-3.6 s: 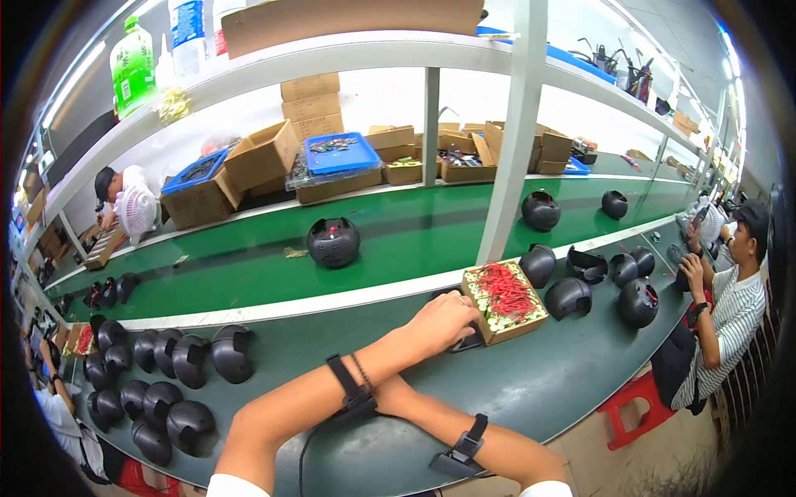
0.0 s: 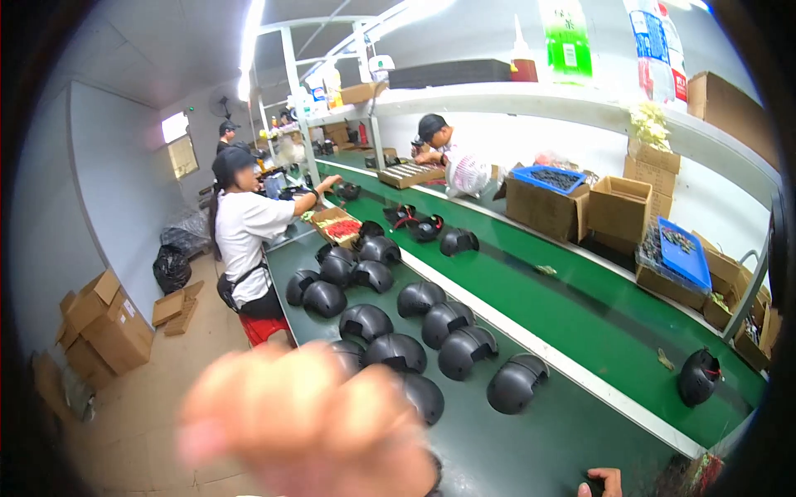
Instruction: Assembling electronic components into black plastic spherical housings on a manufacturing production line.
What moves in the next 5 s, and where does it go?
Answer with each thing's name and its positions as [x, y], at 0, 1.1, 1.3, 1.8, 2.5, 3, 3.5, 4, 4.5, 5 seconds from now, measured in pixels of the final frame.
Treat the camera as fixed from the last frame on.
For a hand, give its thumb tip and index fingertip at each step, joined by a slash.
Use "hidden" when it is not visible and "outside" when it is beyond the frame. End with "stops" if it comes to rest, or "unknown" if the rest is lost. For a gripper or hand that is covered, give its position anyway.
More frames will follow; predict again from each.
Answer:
black half shell with motor and red wires: [427, 229] [427, 229] [427, 229] [444, 235] [512, 263] [590, 444] [544, 480] [527, 478] [517, 475] [526, 476]
left hand: [247, 391]/[278, 409] [637, 424]/[615, 433] [644, 394]/[623, 410] [442, 237]/[412, 239] [500, 283]/[489, 266] outside/[533, 456] [536, 476]/[552, 460] [495, 488]/[510, 481] [507, 480]/[504, 469] [509, 487]/[513, 477]
right hand: [586, 486]/[597, 472] [579, 492]/[591, 479] [578, 491]/[588, 480] outside/[590, 473] [573, 469]/[599, 443] [568, 450]/[608, 429] outside/[580, 448] outside/[561, 455] outside/[547, 457] [530, 491]/[568, 453]

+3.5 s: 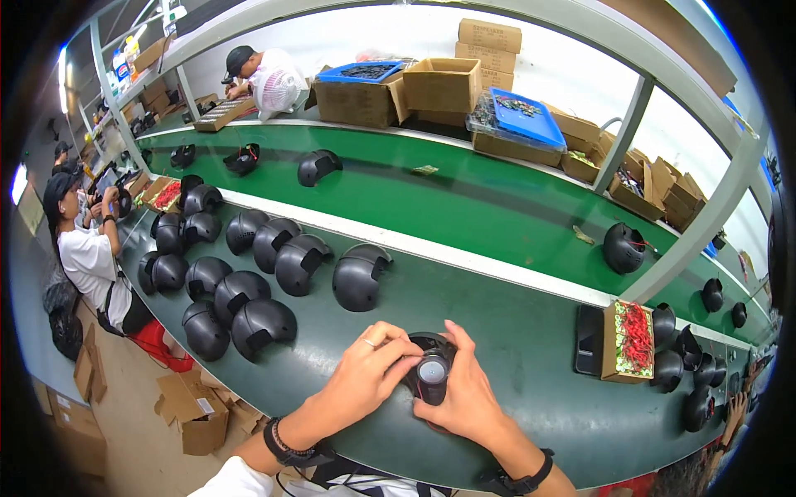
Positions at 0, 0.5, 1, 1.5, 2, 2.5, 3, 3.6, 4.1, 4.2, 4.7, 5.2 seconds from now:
black half shell with motor and red wires: [429, 365] [413, 368] [400, 368] [411, 364] [436, 352] [445, 343] [430, 318] [413, 313] [420, 331] [414, 336] [394, 348] [392, 360]
black plastic half-shell cover: [318, 166] [318, 166] [318, 166] [318, 166] [318, 166] [318, 166] [318, 166] [318, 166] [318, 166] [318, 166] [381, 183] [440, 297]
left hand: [415, 364]/[421, 344] [374, 390]/[385, 379] [388, 377]/[381, 367] [398, 383]/[396, 372] [406, 375]/[412, 365] [440, 343]/[448, 305] [420, 327]/[405, 272] [417, 336]/[376, 289] [393, 306]/[418, 310] [393, 309]/[420, 316] [388, 313]/[425, 323] [412, 341]/[407, 318]
right hand: [419, 400]/[450, 323] [415, 403]/[430, 336] [415, 390]/[414, 343] [423, 380]/[437, 331] [418, 362]/[454, 315] [432, 366]/[487, 301] [451, 350]/[456, 337] [433, 342]/[430, 344] [393, 386]/[391, 370] [385, 414]/[386, 376] [415, 193]/[386, 167] [470, 293]/[480, 274]

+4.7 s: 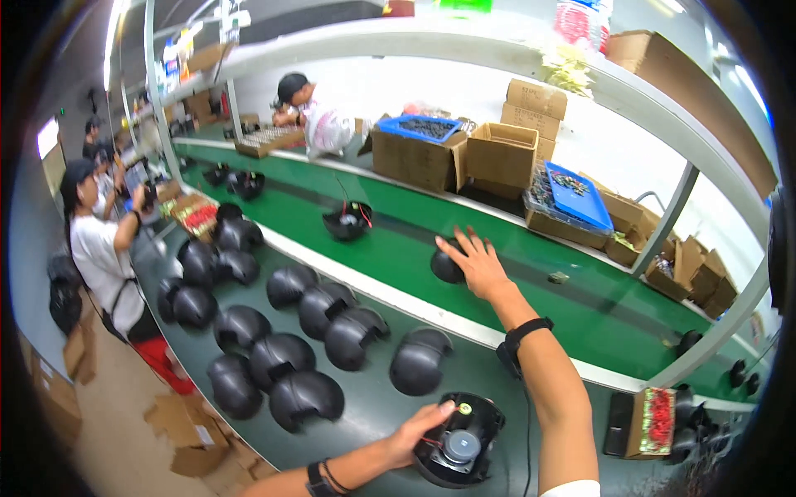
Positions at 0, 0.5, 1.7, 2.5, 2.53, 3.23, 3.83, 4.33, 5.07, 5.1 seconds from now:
black half shell with motor and red wires: [458, 440] [448, 448] [455, 462] [564, 299] [564, 297] [623, 338] stops
black plastic half-shell cover: [448, 263] [549, 416] [515, 463] [562, 303] [564, 302] [638, 341] stops
black half shell with motor and red wires: [347, 221] [347, 221] [347, 221] [347, 221] [347, 221] [459, 255] [577, 389] [539, 472] [529, 470] [530, 470]
left hand: [450, 403]/[480, 412] [469, 430]/[460, 404] [494, 436]/[507, 419] [484, 247]/[477, 247] [490, 246]/[481, 246] [407, 213]/[380, 199] [472, 320]/[490, 308] [520, 440]/[529, 412] [488, 476]/[498, 468] [487, 475]/[497, 467]
right hand: [469, 271]/[445, 241] [530, 388]/[536, 367] [519, 444]/[515, 423] [515, 402]/[527, 389] [518, 403]/[529, 390] [534, 415]/[540, 403] [566, 395]/[565, 386] [510, 467]/[553, 408] [541, 490]/[540, 482] [548, 488]/[547, 479]

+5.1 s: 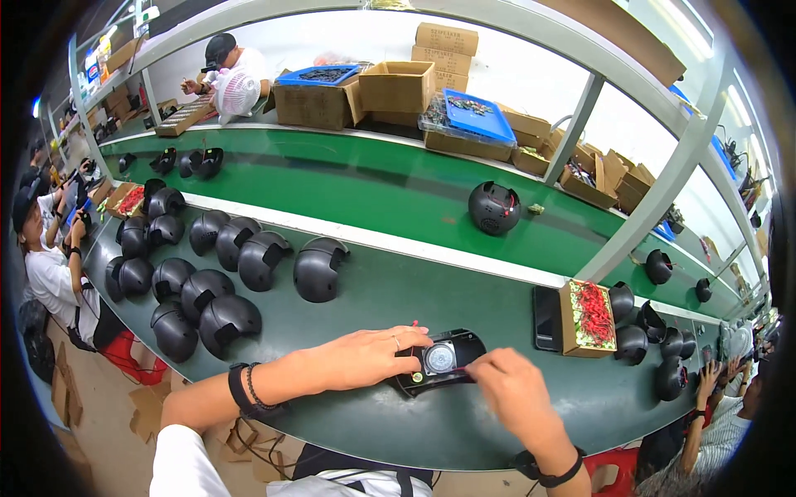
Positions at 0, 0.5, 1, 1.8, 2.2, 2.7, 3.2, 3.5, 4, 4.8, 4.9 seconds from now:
black half shell with motor and red wires: [438, 360] [429, 362] [422, 373] [429, 372] [412, 364] [426, 355] [397, 336] [387, 346] [340, 349] [324, 356] [326, 357]
black plastic half-shell cover: [318, 268] [318, 268] [318, 268] [318, 268] [318, 268] [318, 268] [318, 268] [318, 268] [318, 268] [343, 275] [364, 287]
left hand: [404, 375]/[413, 367] [388, 371]/[399, 361] [397, 385]/[389, 382] [411, 394]/[410, 387] [397, 396]/[402, 389] [435, 373]/[443, 325] [400, 360]/[382, 296] [388, 374]/[350, 320] [308, 356]/[297, 331] [319, 325]/[315, 314] [324, 324]/[319, 316]
right hand: [475, 387]/[468, 375] [433, 397]/[425, 326] [438, 384]/[441, 358] [430, 395]/[451, 342] [413, 380]/[444, 338] [423, 377]/[458, 329] [428, 365]/[433, 350] [411, 370]/[414, 364] [336, 402]/[343, 393] [357, 291]/[337, 254] [374, 301]/[374, 262]

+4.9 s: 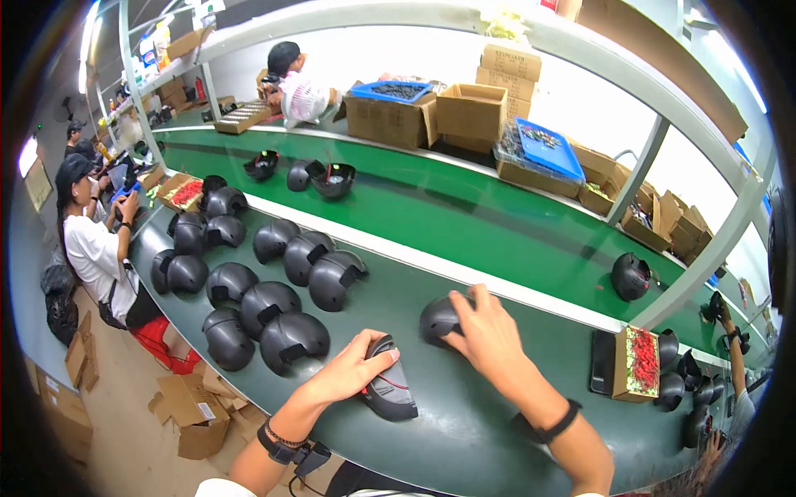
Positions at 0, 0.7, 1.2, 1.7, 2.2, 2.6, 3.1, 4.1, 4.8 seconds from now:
black half shell with motor and red wires: [388, 381] [435, 397] [435, 397] [434, 399] [436, 402] [436, 403] [447, 394] [495, 405] [466, 391]
black plastic half-shell cover: [443, 321] [467, 403] [467, 404] [468, 405] [469, 408] [471, 408] [473, 407] [522, 410] [494, 400]
left hand: [400, 354]/[389, 342] [447, 386]/[451, 362] [447, 385]/[460, 363] [447, 383]/[464, 364] [445, 374]/[467, 365] [435, 358]/[461, 363] [432, 343]/[451, 336] [478, 454]/[513, 368] [462, 461]/[494, 354]
right hand: [449, 334]/[455, 296] [470, 390]/[467, 366] [481, 390]/[473, 372] [481, 393]/[474, 374] [482, 392]/[473, 374] [495, 388]/[481, 371] [429, 438]/[497, 375] [477, 469]/[535, 373] [465, 459]/[513, 360]

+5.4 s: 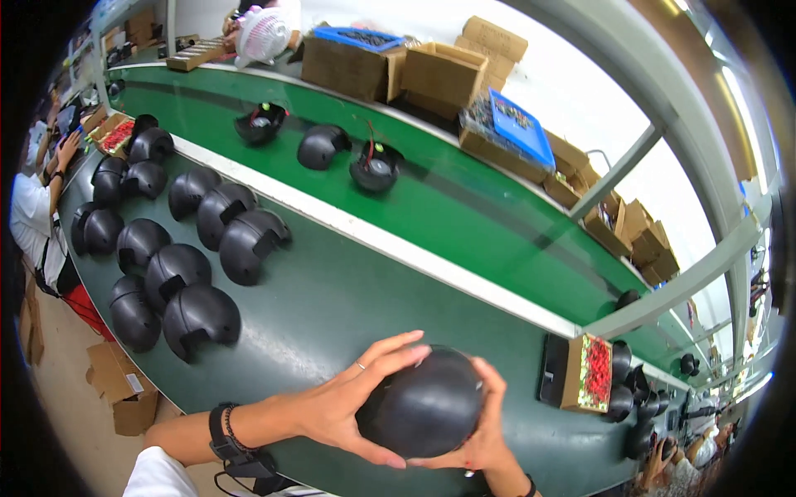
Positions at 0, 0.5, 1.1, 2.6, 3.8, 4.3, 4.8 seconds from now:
black half shell with motor and red wires: [404, 395] [499, 230] [585, 283] stops
black plastic half-shell cover: [443, 406] [519, 230] [599, 287] stops
black half shell with motor and red wires: [376, 168] [393, 171] [455, 352] [424, 395] [440, 390] [436, 380] [443, 375]
left hand: [399, 460]/[424, 348] [382, 171]/[347, 174] [396, 363]/[363, 260] [394, 365]/[374, 343] [377, 369]/[382, 358] [375, 370]/[387, 358] [389, 368]/[396, 314]
right hand: [416, 462]/[479, 357] [493, 241]/[538, 208] [401, 360]/[469, 292] [372, 389]/[427, 329] [388, 389]/[431, 329] [396, 386]/[437, 322] [400, 362]/[441, 319]

